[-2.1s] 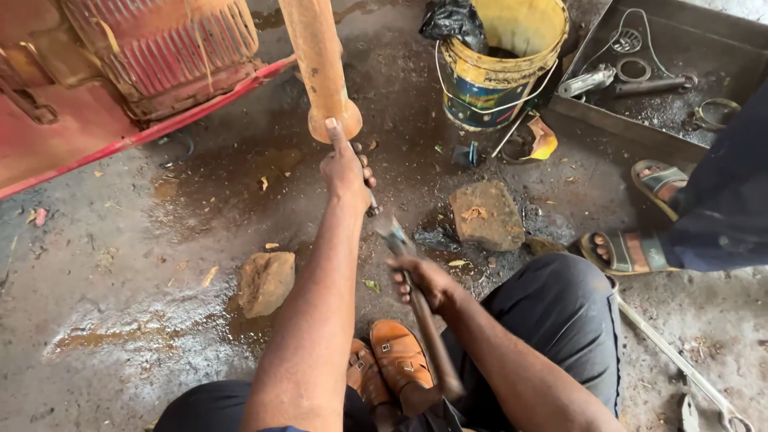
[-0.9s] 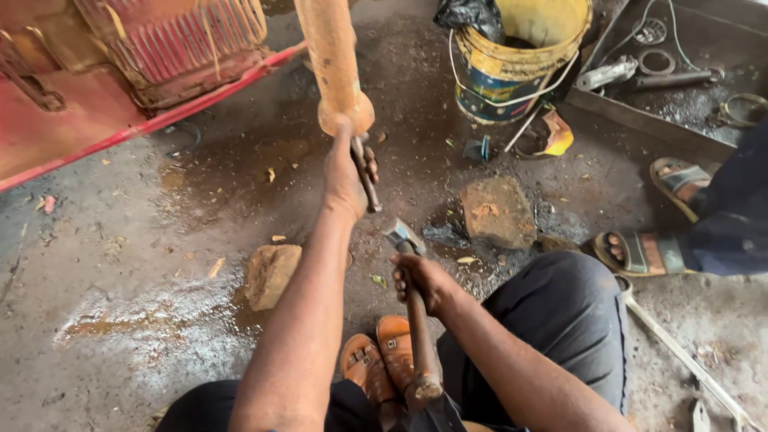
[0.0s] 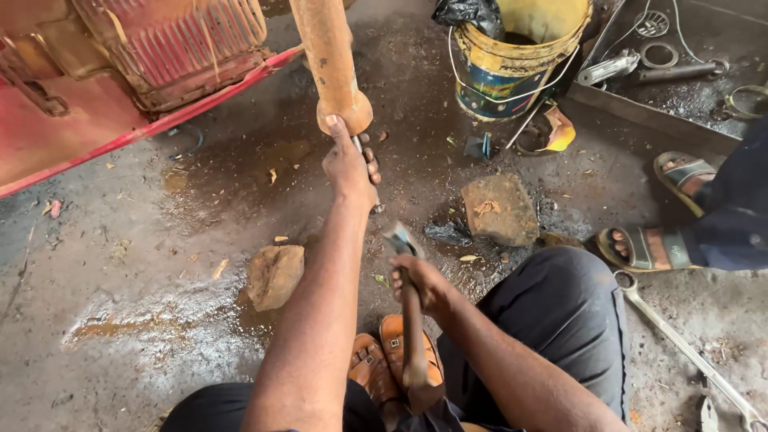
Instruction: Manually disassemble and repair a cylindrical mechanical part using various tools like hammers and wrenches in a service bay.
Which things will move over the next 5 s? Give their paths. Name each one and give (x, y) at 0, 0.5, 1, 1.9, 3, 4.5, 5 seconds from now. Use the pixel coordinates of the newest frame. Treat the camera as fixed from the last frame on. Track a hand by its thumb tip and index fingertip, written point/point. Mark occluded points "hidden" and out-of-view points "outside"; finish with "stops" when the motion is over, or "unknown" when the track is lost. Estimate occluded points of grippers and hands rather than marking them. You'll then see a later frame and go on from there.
long steel bolt: (366, 172) (365, 171) (365, 169) (365, 169) (368, 169) (349, 183) (331, 150)
left hand: (330, 117)/(364, 143) (334, 117)/(366, 144) (336, 111)/(365, 140) (330, 109)/(362, 138) (329, 112)/(368, 141) (320, 118)/(340, 146) (305, 119)/(333, 113)
right hand: (390, 260)/(390, 264) (393, 273)/(394, 277) (396, 266)/(392, 267) (387, 266)/(392, 274) (395, 266)/(396, 269) (390, 276)/(391, 281) (397, 283)/(401, 286)

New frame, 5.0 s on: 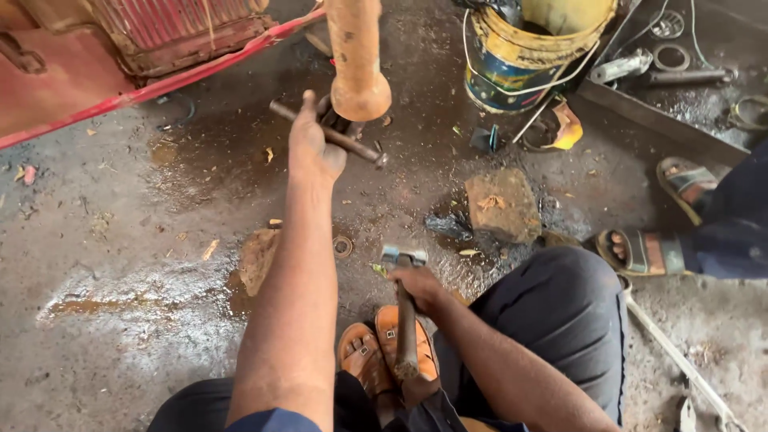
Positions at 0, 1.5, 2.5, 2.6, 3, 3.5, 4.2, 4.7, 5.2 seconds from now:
small sledge hammer: (406, 306) (411, 314) (413, 321) (413, 320) (412, 316) (411, 318) (412, 318) (391, 281) (347, 258)
long steel bolt: (330, 133) (355, 143) (347, 130) (351, 130) (364, 147) (366, 166) stops
left hand: (304, 97)/(335, 93) (326, 101)/(357, 101) (354, 95)/(356, 98) (359, 99)/(356, 99) (360, 118)/(358, 111) (368, 134)/(369, 124) (342, 124)/(356, 132) stops
right hand: (390, 274)/(394, 277) (394, 285)/(398, 288) (395, 293)/(399, 298) (394, 292)/(398, 296) (395, 291)/(398, 295) (393, 292)/(397, 298) (395, 294)/(399, 301) (387, 257)/(390, 257) (420, 182)/(392, 191)

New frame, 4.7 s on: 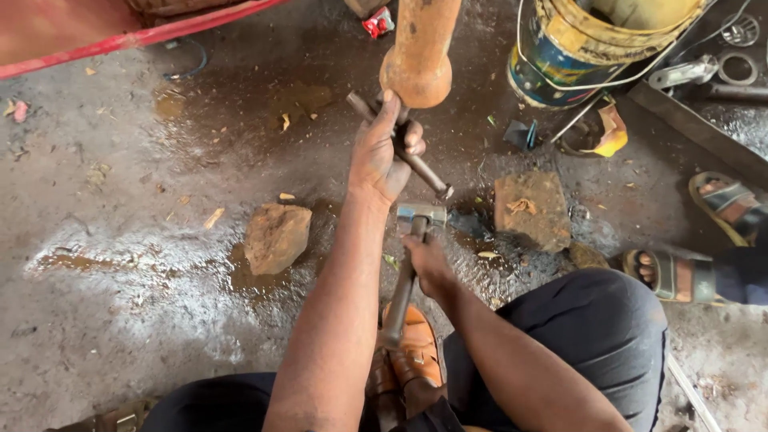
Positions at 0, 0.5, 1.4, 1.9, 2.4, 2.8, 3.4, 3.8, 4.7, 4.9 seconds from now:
small sledge hammer: (407, 271) (378, 252) (378, 252) (378, 252) (378, 252) (378, 252) (378, 252) (378, 252) (370, 282) (369, 284)
long steel bolt: (400, 145) (397, 148) (431, 138) (429, 149) (425, 139) (427, 139) hidden hidden hidden hidden
left hand: (389, 97)/(397, 109) (385, 96)/(395, 110) (422, 119)/(427, 133) (429, 121)/(426, 138) (415, 108)/(421, 119) (419, 114)/(419, 105) (363, 85)/(377, 85) (401, 42)/(425, 75) (401, 49)/(425, 54) (391, 57)/(413, 55)
right hand: (403, 243)/(405, 243) (458, 173)/(426, 177) (448, 148)/(437, 147) (440, 143)/(435, 137) (435, 146)/(423, 139) (435, 130)/(430, 126) (440, 86)/(423, 77) (424, 82)/(408, 89) (361, 290)/(365, 273) (356, 294)/(365, 272)

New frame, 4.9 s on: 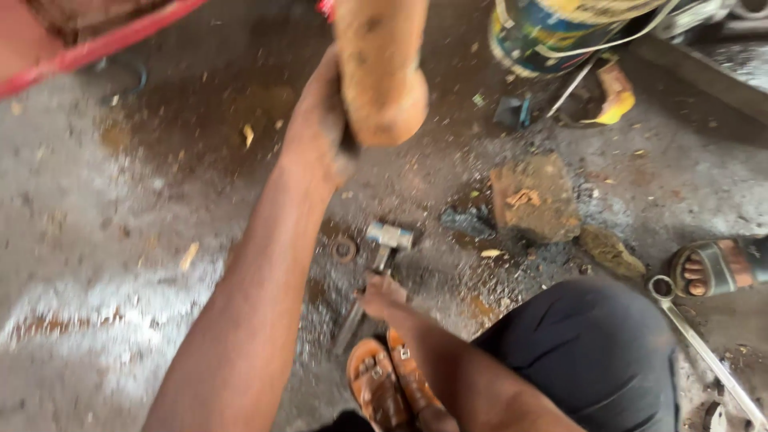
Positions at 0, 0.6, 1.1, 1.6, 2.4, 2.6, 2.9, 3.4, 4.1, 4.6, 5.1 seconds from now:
small sledge hammer: (372, 282) (383, 233) (390, 181) (379, 220) (389, 220) (385, 227) (389, 276) (401, 301) stops
long steel bolt: hidden hidden hidden hidden hidden hidden hidden hidden (397, 118) (402, 175) (406, 152)
left hand: (341, 50)/(368, 41) (323, 38)/(339, 37) (316, 37)/(337, 40) (313, 38)/(332, 37) (331, 30)/(370, 46) (324, 20)/(378, 52) (315, 32)/(384, 70) (315, 38)/(386, 81) (324, 37)/(371, 92) (337, 43)/(361, 76) (322, 48)/(348, 46)
right hand: (360, 295)/(366, 269) (374, 214)/(367, 212) (362, 157)/(360, 163) (364, 195)/(361, 195) (373, 203)/(374, 207) (371, 208)/(369, 210) (378, 198)/(379, 198) (381, 102)/(364, 117) (406, 101)/(400, 99) (391, 140)/(384, 127) (390, 136)/(382, 116)

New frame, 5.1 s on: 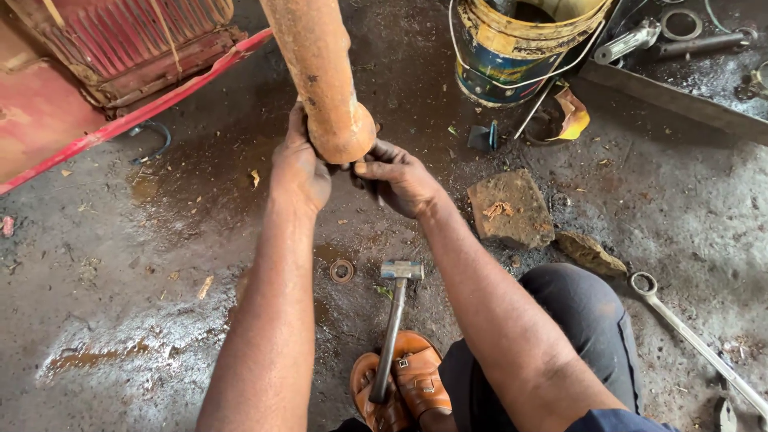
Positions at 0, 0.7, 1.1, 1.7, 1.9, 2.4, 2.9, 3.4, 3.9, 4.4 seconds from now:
small sledge hammer: (394, 324) (394, 324) (394, 324) (394, 324) (394, 324) (394, 324) (394, 324) (394, 324) (391, 329) (374, 281)
left hand: (295, 105)/(320, 101) (299, 112)/(327, 108) (298, 105)/(324, 116) (295, 107)/(332, 107) (298, 109)/(330, 108) (297, 105)/(349, 119) (297, 101)/(342, 113) (311, 102)/(334, 98) (306, 103)/(321, 92) (304, 105)/(319, 96)
right hand: (358, 169)/(350, 154) (365, 154)/(358, 134) (353, 140)/(358, 111) (382, 136)/(383, 119) (384, 124)/(357, 130) (368, 104)/(354, 110) (363, 133)/(346, 138) (369, 137)/(346, 141) (391, 307)/(416, 312) (367, 263)/(369, 260)

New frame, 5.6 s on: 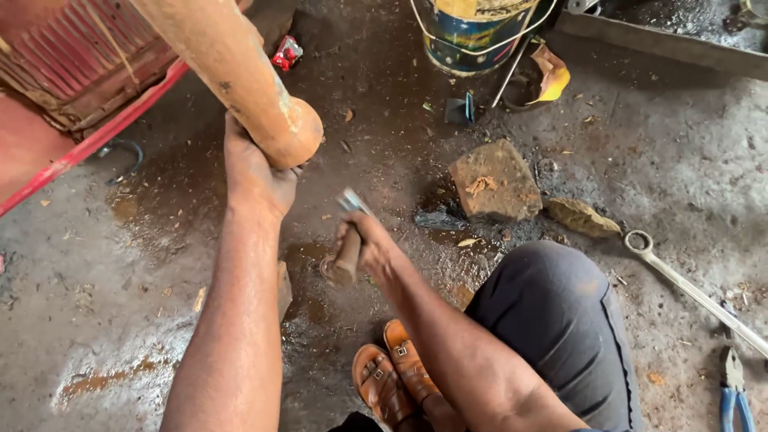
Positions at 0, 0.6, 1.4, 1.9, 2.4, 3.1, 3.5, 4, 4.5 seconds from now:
small sledge hammer: (350, 238) (339, 218) (358, 256) (353, 257) (350, 229) (342, 254) (362, 245) (346, 239) (367, 274)
left hand: (241, 100)/(262, 92) (244, 101)/(262, 91) (251, 96)/(270, 87) (249, 98)/(270, 86) (253, 100)/(273, 87) (239, 101)/(260, 92) (248, 113)/(262, 102) (241, 104)/(270, 98) (268, 173)/(301, 190)
right hand: (345, 211)/(348, 201) (335, 189)/(330, 199) (349, 235)/(342, 231) (355, 216)/(345, 222) (339, 199)/(333, 200) (342, 223)/(343, 227) (345, 222)/(346, 227) (348, 227)/(349, 233) (372, 248)/(369, 251)

